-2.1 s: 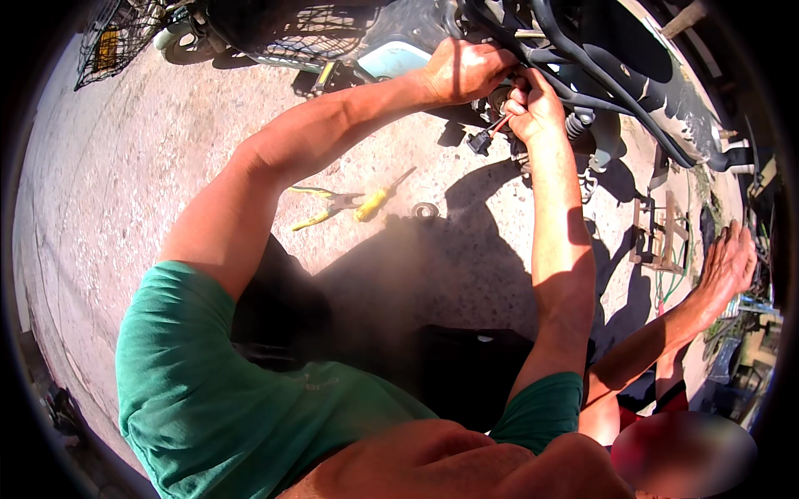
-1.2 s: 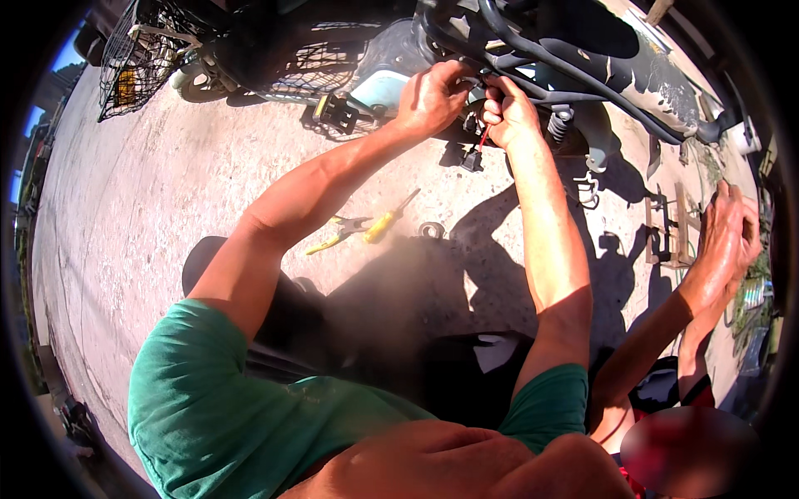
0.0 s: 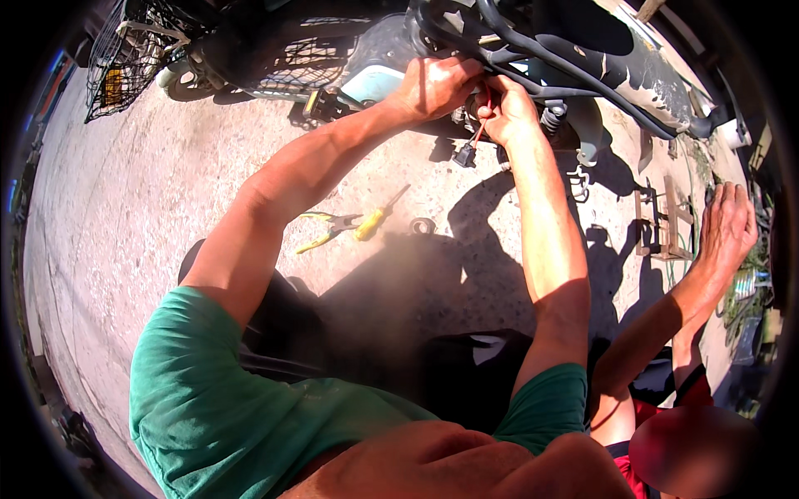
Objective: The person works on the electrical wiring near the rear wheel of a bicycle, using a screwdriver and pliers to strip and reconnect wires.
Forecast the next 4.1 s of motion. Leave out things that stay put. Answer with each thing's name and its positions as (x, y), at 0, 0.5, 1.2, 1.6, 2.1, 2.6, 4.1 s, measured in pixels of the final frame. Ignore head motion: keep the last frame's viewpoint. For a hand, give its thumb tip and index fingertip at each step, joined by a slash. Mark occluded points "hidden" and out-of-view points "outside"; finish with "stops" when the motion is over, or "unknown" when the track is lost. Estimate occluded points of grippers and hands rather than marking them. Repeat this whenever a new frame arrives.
red and black wires with black plug: (476, 137) (478, 142) (483, 143) (483, 144) (485, 145) (493, 147) (494, 147)
left hand: (473, 83)/(478, 73) (477, 78)/(486, 77) (475, 86)/(479, 74) (477, 78)/(485, 87) (477, 88)/(483, 72) (483, 75)/(485, 87) (475, 94)/(476, 73)
right hand: (493, 73)/(485, 75) (482, 79)/(478, 75) (491, 78)/(489, 81) (488, 81)/(485, 75) (491, 81)/(489, 80) (496, 87)/(493, 84) (494, 91)/(493, 87)

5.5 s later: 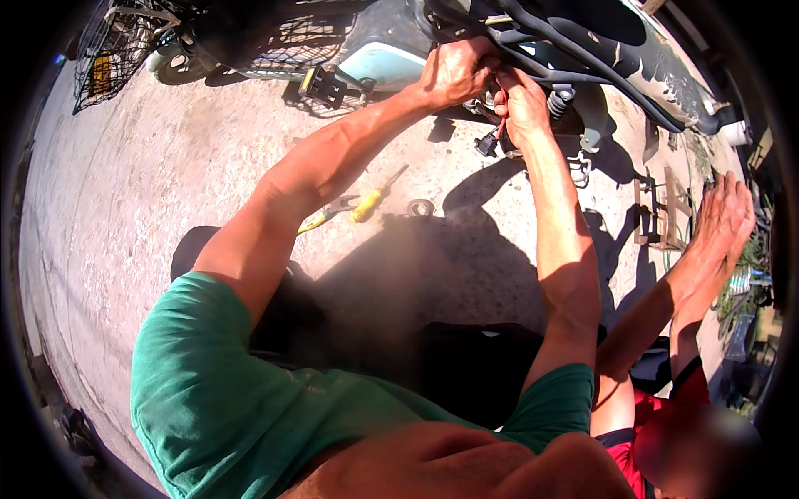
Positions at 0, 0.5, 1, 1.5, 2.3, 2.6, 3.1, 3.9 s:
red and black wires with black plug: (497, 130) (495, 136) (484, 118) (488, 129) (495, 136) stops
left hand: (494, 63)/(494, 55) (486, 53)/(488, 66) (492, 57)/(487, 65) (499, 66)/(493, 67) stops

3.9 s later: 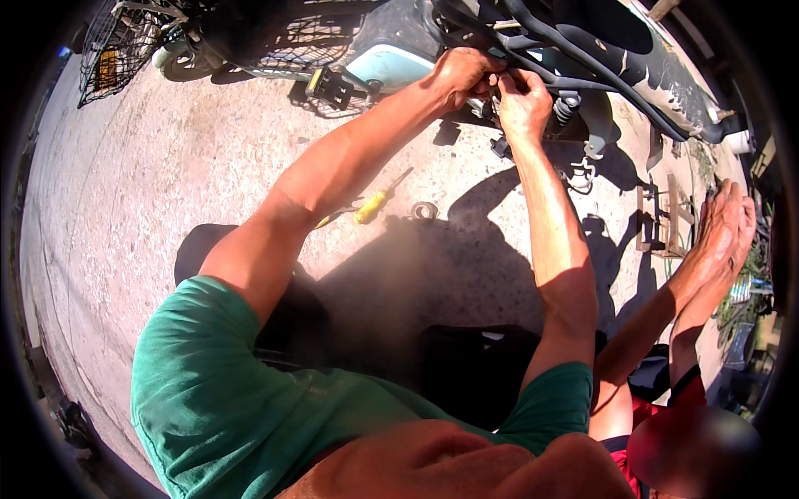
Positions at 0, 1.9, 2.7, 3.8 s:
roll of black electrical tape: (424, 211) (424, 211) (424, 211) (441, 193)
left hand: (503, 70)/(497, 76) (490, 63)/(489, 73) (472, 74)/(475, 78) (435, 208)/(448, 182)

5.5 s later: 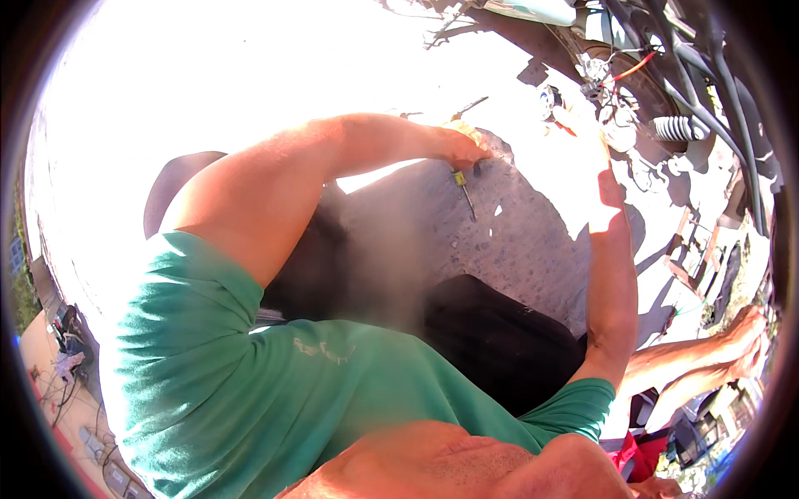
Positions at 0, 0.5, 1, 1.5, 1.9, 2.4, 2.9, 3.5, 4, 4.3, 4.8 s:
roll of black electrical tape: (551, 100) (565, 117) (565, 97) (552, 83) (561, 78) (556, 72) (556, 71) (569, 77) (604, 59) (597, 59) (591, 70)
left hand: (470, 162)/(478, 158) (462, 163)/(473, 157) (535, 57)/(539, 56) (568, 74)/(563, 65) (511, 38)/(510, 33) (513, 27)/(514, 27) (538, 67)/(545, 59) (517, 89)/(537, 80) (545, 66)/(548, 40) (559, 64)/(550, 43) (563, 49)/(555, 45)
right hand: (573, 128)/(560, 122) (586, 113)/(562, 103) (588, 98)/(558, 85) (582, 83)/(550, 68) (603, 89)/(557, 63) (581, 65)/(554, 74) (573, 59)/(553, 71) (583, 65)/(554, 74) (621, 68)/(605, 51) (614, 73)/(596, 47) (595, 83)/(585, 50)

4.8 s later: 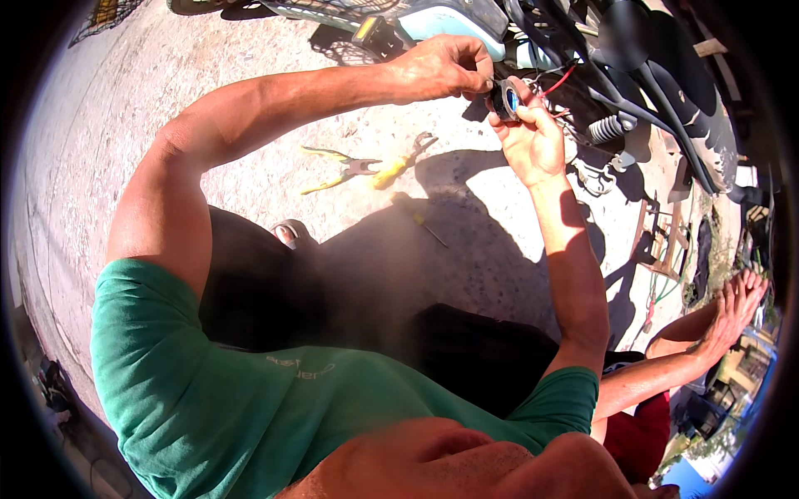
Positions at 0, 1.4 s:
roll of black electrical tape: (504, 100) (492, 75)
left hand: (489, 84)/(482, 82) (492, 102)/(484, 76)

